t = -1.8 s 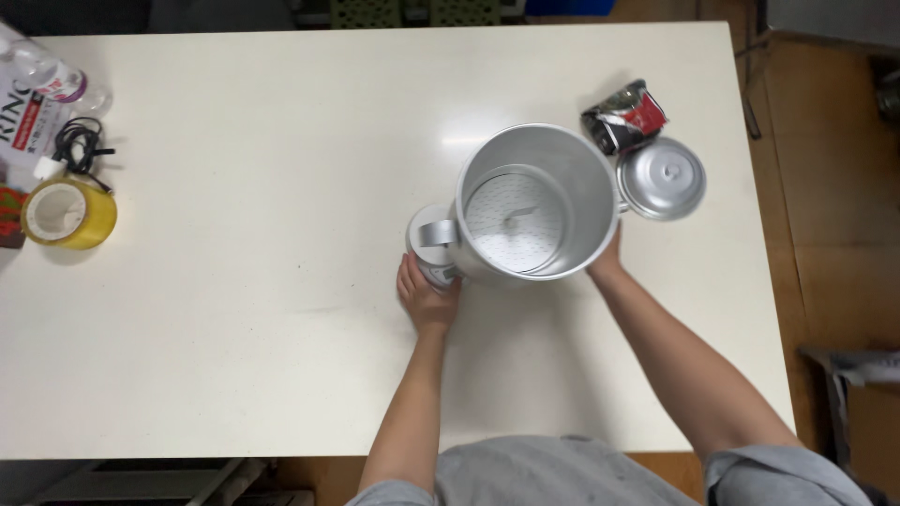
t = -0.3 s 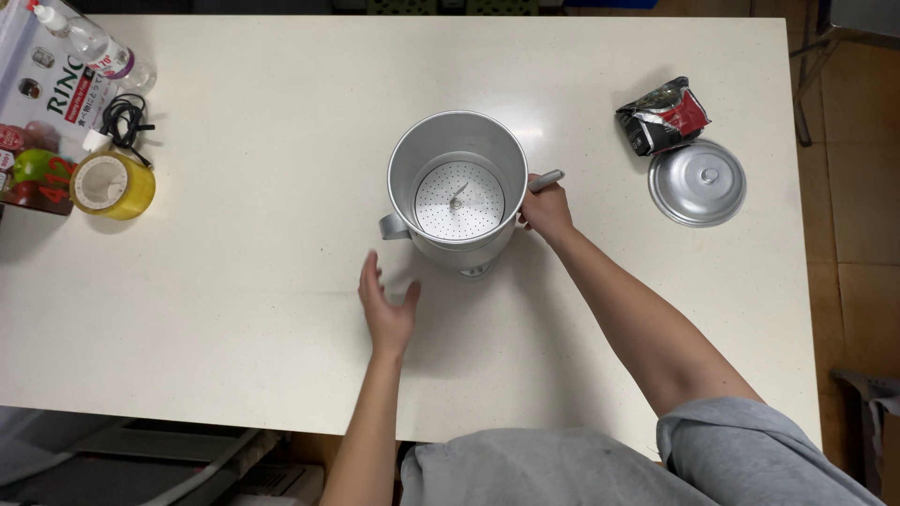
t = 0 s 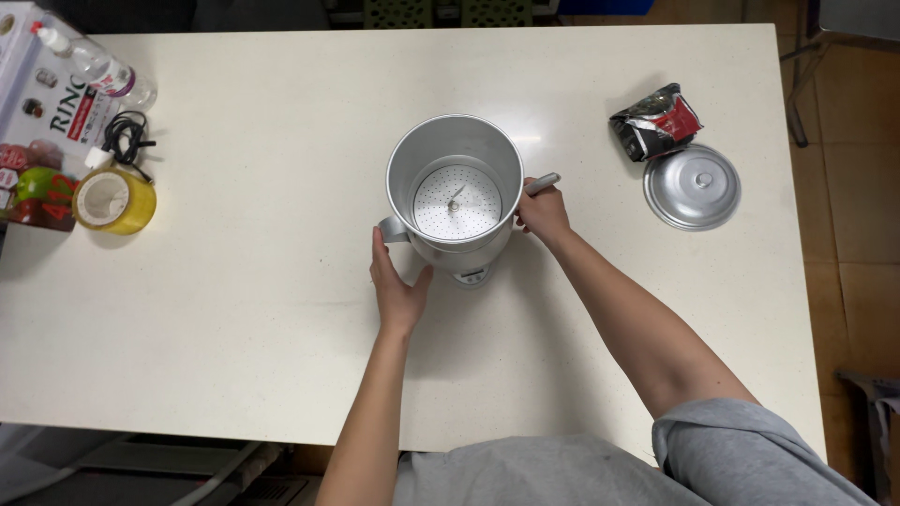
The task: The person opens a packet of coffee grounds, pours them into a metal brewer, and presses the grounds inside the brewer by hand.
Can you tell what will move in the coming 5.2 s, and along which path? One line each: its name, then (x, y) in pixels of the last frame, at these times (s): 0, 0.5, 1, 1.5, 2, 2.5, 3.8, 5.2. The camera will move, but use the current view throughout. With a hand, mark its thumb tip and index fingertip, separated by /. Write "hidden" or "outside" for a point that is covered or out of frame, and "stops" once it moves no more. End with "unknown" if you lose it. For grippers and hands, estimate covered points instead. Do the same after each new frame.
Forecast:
red and black coffee packet: (655, 122) (655, 122) (649, 131) (572, 331) (531, 402) (482, 404) (566, 402) (624, 441)
left hand: (431, 266)/(374, 230) (420, 310)/(379, 278) (416, 362)/(401, 340) (549, 347)/(541, 307) (502, 435)/(493, 371) (434, 436)/(423, 383) (543, 441)/(527, 364) outside/(626, 409)
right hand: (512, 184)/(508, 200) (533, 222)/(545, 209) (630, 159)/(694, 105) (582, 376)/(623, 292) (573, 434)/(540, 396) (481, 463)/(486, 407) (608, 460)/(622, 391) (658, 495)/(706, 467)

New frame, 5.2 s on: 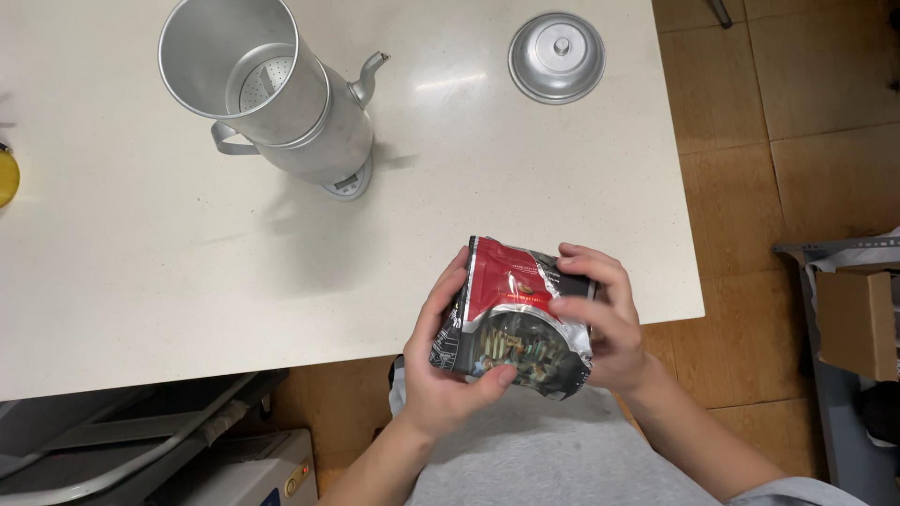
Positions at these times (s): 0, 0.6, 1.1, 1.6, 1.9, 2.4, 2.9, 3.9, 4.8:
red and black coffee packet: (517, 319) (534, 324) (539, 320) (539, 311) (541, 313) (541, 327) (554, 332) (561, 360) (566, 378)
left hand: (507, 367)/(467, 268) (529, 399)/(476, 295) (526, 395)/(479, 296) (526, 372)/(471, 268) (526, 359)/(498, 280) (508, 371)/(518, 354) (493, 397)/(532, 364) (505, 423)/(530, 347) (553, 444)/(545, 377)
right hand: (521, 350)/(546, 305) (542, 337)/(581, 269) (550, 344)/(601, 269) (569, 340)/(551, 276) (552, 354)/(543, 272) (632, 325)/(550, 251) (638, 362)/(586, 248) (645, 399)/(589, 266) (651, 408)/(567, 287)

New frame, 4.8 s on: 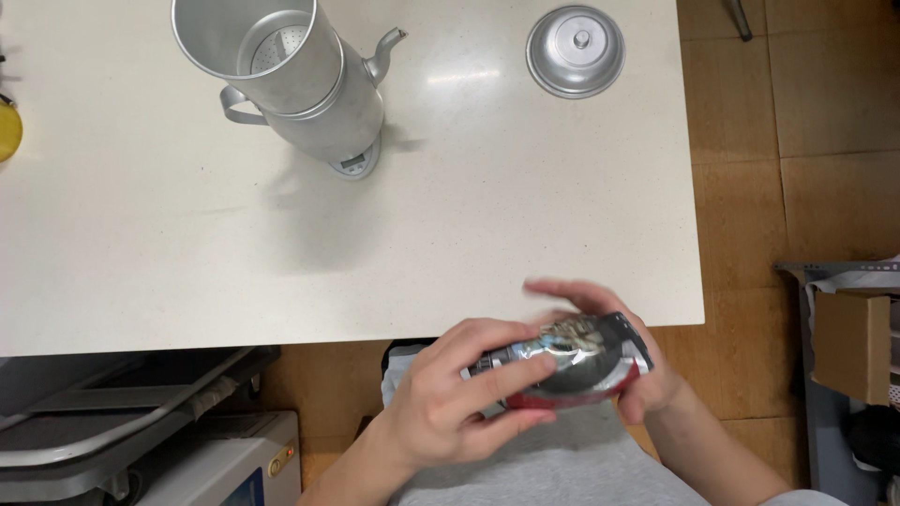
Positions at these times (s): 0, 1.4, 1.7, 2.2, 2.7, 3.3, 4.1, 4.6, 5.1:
red and black coffee packet: (565, 361) (548, 316) (557, 313) (554, 316) (553, 311) (557, 311) (560, 308) (551, 308) (539, 306)
left hand: (547, 424)/(545, 355) (516, 356)/(523, 348) (499, 338)/(523, 317) (503, 339)/(518, 330) (493, 341)/(513, 306) (494, 337)/(514, 302) (495, 333)/(511, 304) (496, 340)/(523, 298) (519, 368)/(525, 323)
right hand: (648, 396)/(572, 274) (626, 317)/(557, 279) (613, 328)/(564, 276) (609, 331)/(563, 277) (596, 337)/(573, 265) (599, 339)/(580, 264) (601, 340)/(585, 261) (591, 330)/(575, 259) (570, 333)/(569, 257)

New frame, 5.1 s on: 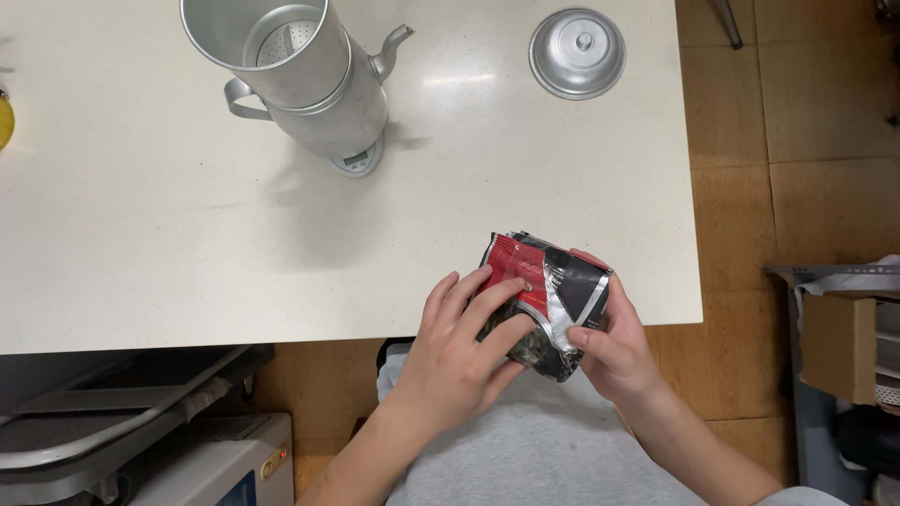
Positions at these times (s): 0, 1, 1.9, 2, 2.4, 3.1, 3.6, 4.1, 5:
red and black coffee packet: (544, 304) (450, 304) (391, 325) (392, 325) (392, 329) (363, 368) (369, 376) (370, 380) (361, 378)
left hand: (524, 365)/(532, 320) (418, 365)/(418, 314) (345, 341)/(353, 320) (342, 340)/(351, 327) (345, 348)/(345, 338) (308, 400)/(314, 386) (315, 411)/(330, 401) (315, 416)/(335, 408) (322, 360)/(333, 313)
right hand: (574, 330)/(572, 257) (472, 327)/(493, 261) (414, 352)/(456, 294) (412, 352)/(457, 296) (405, 356)/(449, 296) (407, 389)/(430, 315) (405, 398)/(424, 324) (405, 400)/(421, 325) (403, 402)/(426, 308)

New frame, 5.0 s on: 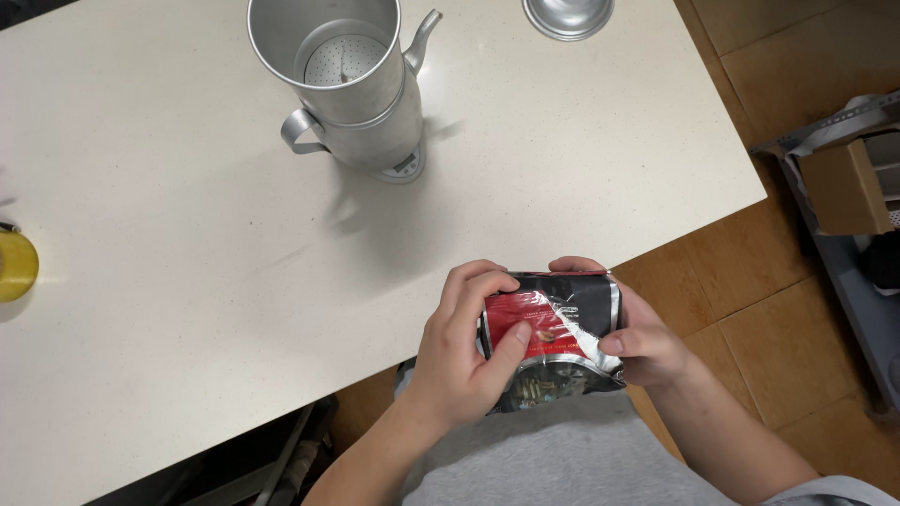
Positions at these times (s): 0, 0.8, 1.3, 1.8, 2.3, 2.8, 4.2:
red and black coffee packet: (551, 339) (549, 349) (558, 351) (560, 398) (531, 327) (527, 312) (542, 346)
left hand: (525, 330)/(511, 285) (503, 329)/(507, 300) (513, 368)/(526, 327) (532, 430)/(530, 347) (512, 380)/(522, 367) (517, 370)/(530, 373) (542, 370)/(515, 325)
right hand: (603, 342)/(553, 266) (603, 341)/(544, 271) (615, 376)/(561, 281) (607, 436)/(572, 351) (554, 372)/(577, 279) (604, 316)/(537, 303) (568, 400)/(548, 294)

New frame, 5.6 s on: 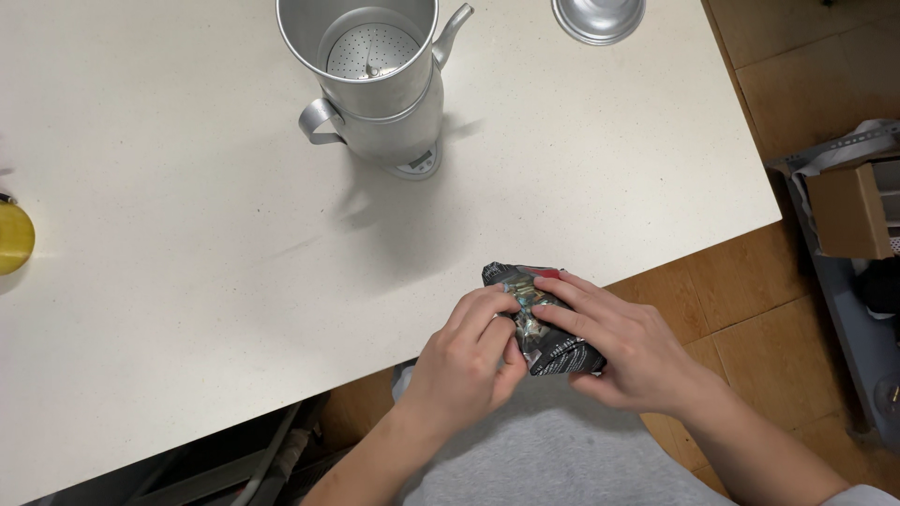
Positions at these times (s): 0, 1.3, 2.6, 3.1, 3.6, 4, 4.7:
red and black coffee packet: (543, 319) (546, 329) (646, 187) (653, 170) (660, 171) (638, 185) (623, 188)
left hand: (516, 346)/(509, 333) (512, 330)/(505, 298) (657, 241)/(618, 165) (665, 229)/(635, 152) (664, 214)/(641, 152) (657, 218)/(642, 164) (641, 211)/(623, 182)
right hand: (579, 369)/(538, 303) (564, 365)/(543, 310) (678, 211)/(649, 158) (683, 206)/(663, 140) (681, 215)/(673, 136) (668, 184)/(622, 174) (648, 179)/(614, 170)

